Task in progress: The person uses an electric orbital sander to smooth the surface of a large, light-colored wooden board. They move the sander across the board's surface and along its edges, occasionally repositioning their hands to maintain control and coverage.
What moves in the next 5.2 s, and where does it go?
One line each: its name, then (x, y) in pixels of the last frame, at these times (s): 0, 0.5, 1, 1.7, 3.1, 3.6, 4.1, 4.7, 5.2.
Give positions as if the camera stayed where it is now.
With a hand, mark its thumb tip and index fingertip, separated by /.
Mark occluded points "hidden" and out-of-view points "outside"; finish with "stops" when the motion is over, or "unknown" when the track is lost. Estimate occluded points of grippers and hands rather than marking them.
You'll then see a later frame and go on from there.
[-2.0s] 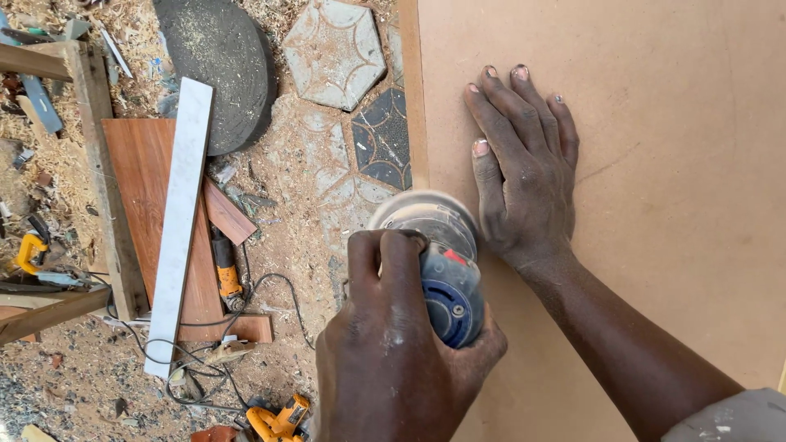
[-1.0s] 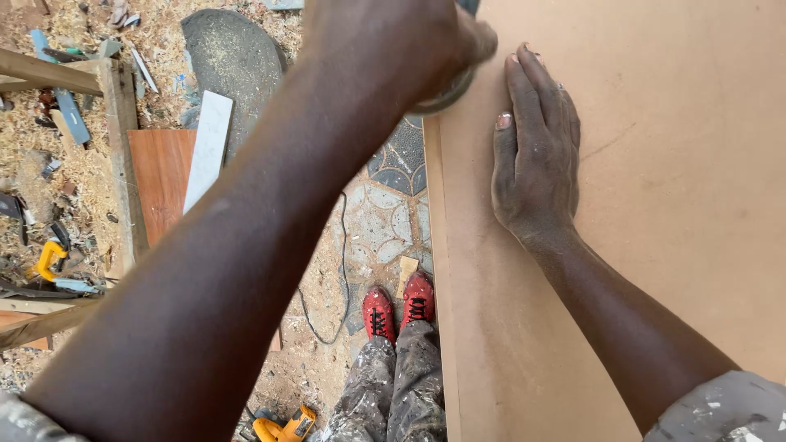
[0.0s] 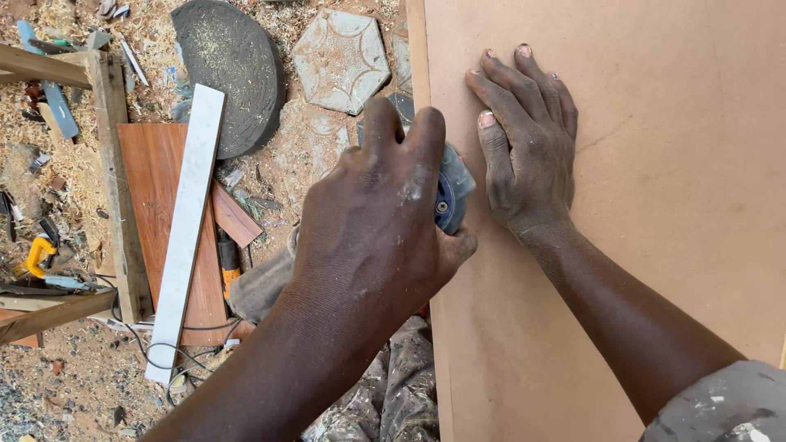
blue and gray orbital sander: (424, 196) (434, 195) (449, 113) (428, 260) (417, 230) (409, 195) (416, 184) (444, 363) (444, 317)
left hand: (467, 233)/(429, 152) (465, 237)/(438, 158) (481, 159)/(451, 67) (466, 325)/(446, 251) (446, 295)/(413, 218) (452, 262)/(401, 165) (454, 245)/(406, 139) (450, 372)/(451, 350) (509, 375)/(449, 274)

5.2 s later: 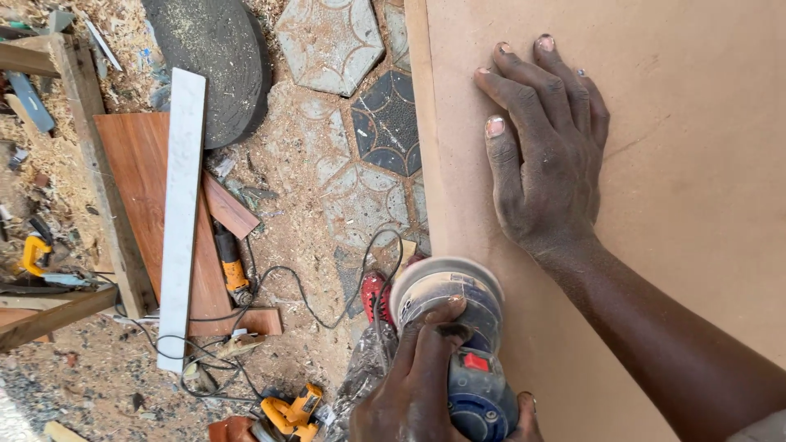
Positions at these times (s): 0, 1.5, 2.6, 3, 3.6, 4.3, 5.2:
blue and gray orbital sander: (457, 350) (446, 333) (447, 265) (440, 236) (434, 204) (450, 209) (449, 160)
left hand: (529, 413)/(462, 304) (517, 382)/(451, 293) (517, 322)/(449, 232) (502, 293)/(446, 213) (495, 259)/(427, 196) (500, 264)/(441, 185) (498, 225)/(438, 153)

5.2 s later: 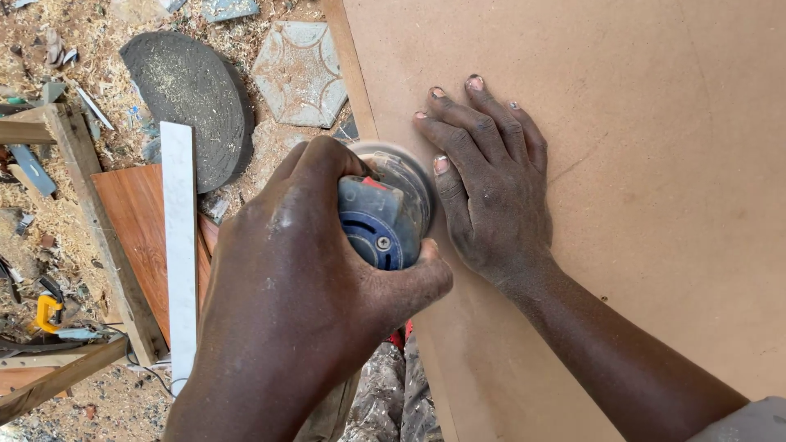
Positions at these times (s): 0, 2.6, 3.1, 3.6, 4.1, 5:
blue and gray orbital sander: (378, 209) (419, 304) (340, 126) (348, 112) outside outside
left hand: (433, 265)/(367, 203) (426, 310)/(427, 299) (407, 172)/(330, 107) (408, 171)/(346, 95) (336, 1)/outside outside
right hand: (443, 158)/(419, 120) outside outside outside outside outside

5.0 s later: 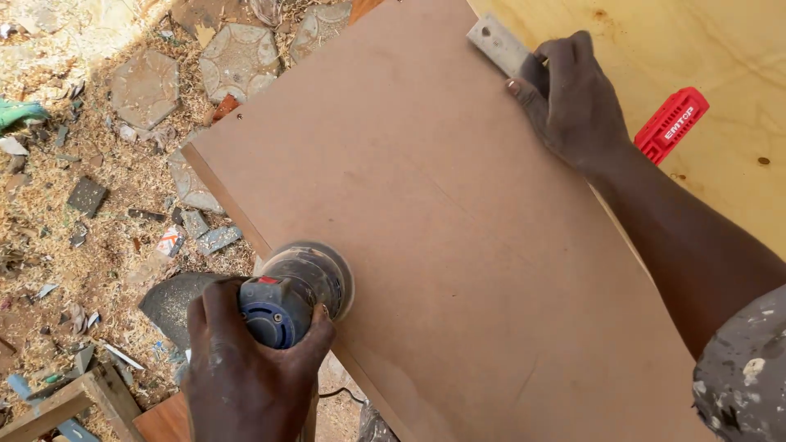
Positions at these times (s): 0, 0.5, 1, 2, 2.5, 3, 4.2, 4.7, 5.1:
blue and gray orbital sander: (290, 297) (295, 303) (334, 350) (159, 186) (203, 209) (165, 187) (163, 191) (160, 166) (148, 155)
metal try square with red handle: (583, 108) (563, 73) hidden hidden hidden hidden hidden hidden hidden
left hand: (325, 312)/(257, 302) (330, 322)/(262, 298) (371, 378)/(306, 345) (211, 200)/(135, 164) (257, 239)/(186, 191) (212, 210)/(133, 162) (214, 209)/(133, 168) (203, 188)/(128, 128) (188, 178)/(114, 129)
right hand: (513, 88)/(542, 68) (560, 84)/(560, 84) (541, 42)/outside (252, 134)/(230, 97) (265, 135)/(230, 102) stops

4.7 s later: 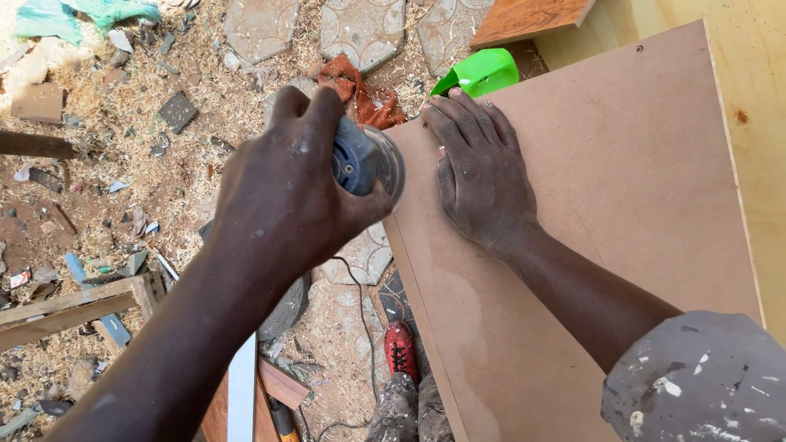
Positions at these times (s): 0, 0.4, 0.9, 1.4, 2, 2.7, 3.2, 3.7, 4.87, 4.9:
blue and gray orbital sander: (359, 165) (353, 151) (348, 153) (395, 281) (410, 361) (401, 346) (423, 383) (407, 356) (401, 310) (403, 327)
left hand: (392, 199)/(341, 118) (381, 185)/(330, 116) (375, 192)/(323, 121) (425, 337)/(400, 271) (430, 410)/(419, 358) (424, 397)/(402, 337) outside/(431, 384) (437, 416)/(410, 359) (427, 362)/(389, 283) (429, 378)/(397, 307)
right hand: (446, 152)/(423, 107) (445, 151)/(425, 106) (446, 154)/(424, 109) (447, 153)/(426, 110) (446, 151)/(425, 107) (449, 153)/(431, 116) (447, 240)/(438, 186) (466, 262)/(455, 213) stops

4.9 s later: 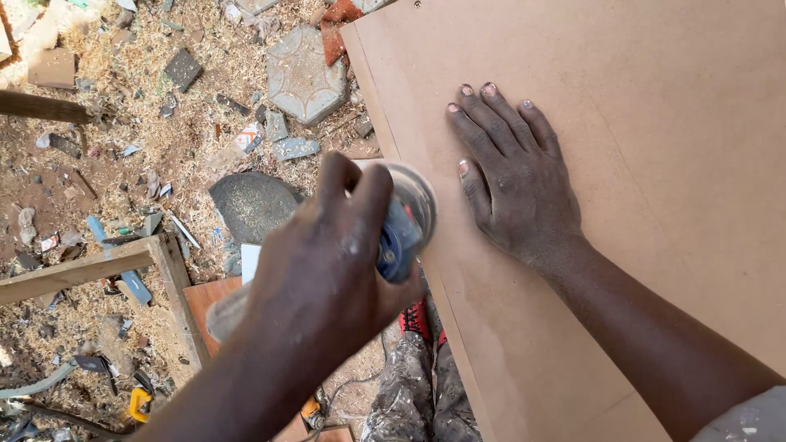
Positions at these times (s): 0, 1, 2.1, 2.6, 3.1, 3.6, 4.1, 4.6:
blue and gray orbital sander: (391, 223) (430, 379) (419, 332) (402, 279) (387, 213) (417, 323) (378, 133) (358, 140)
left hand: (420, 280)/(383, 199) (478, 436)/(436, 380) (456, 391)/(423, 342) (437, 334)/(401, 282) (424, 263)/(370, 177) (459, 384)/(425, 317) (410, 182)/(354, 80) (390, 174)/(330, 93)
right hand: (468, 161)/(452, 105) (472, 163)/(456, 109) (502, 250)/(489, 201) (501, 254)/(489, 204) (501, 251)/(489, 204) (504, 247)/(489, 204) (494, 248)/(489, 191) (458, 115)/(477, 38)

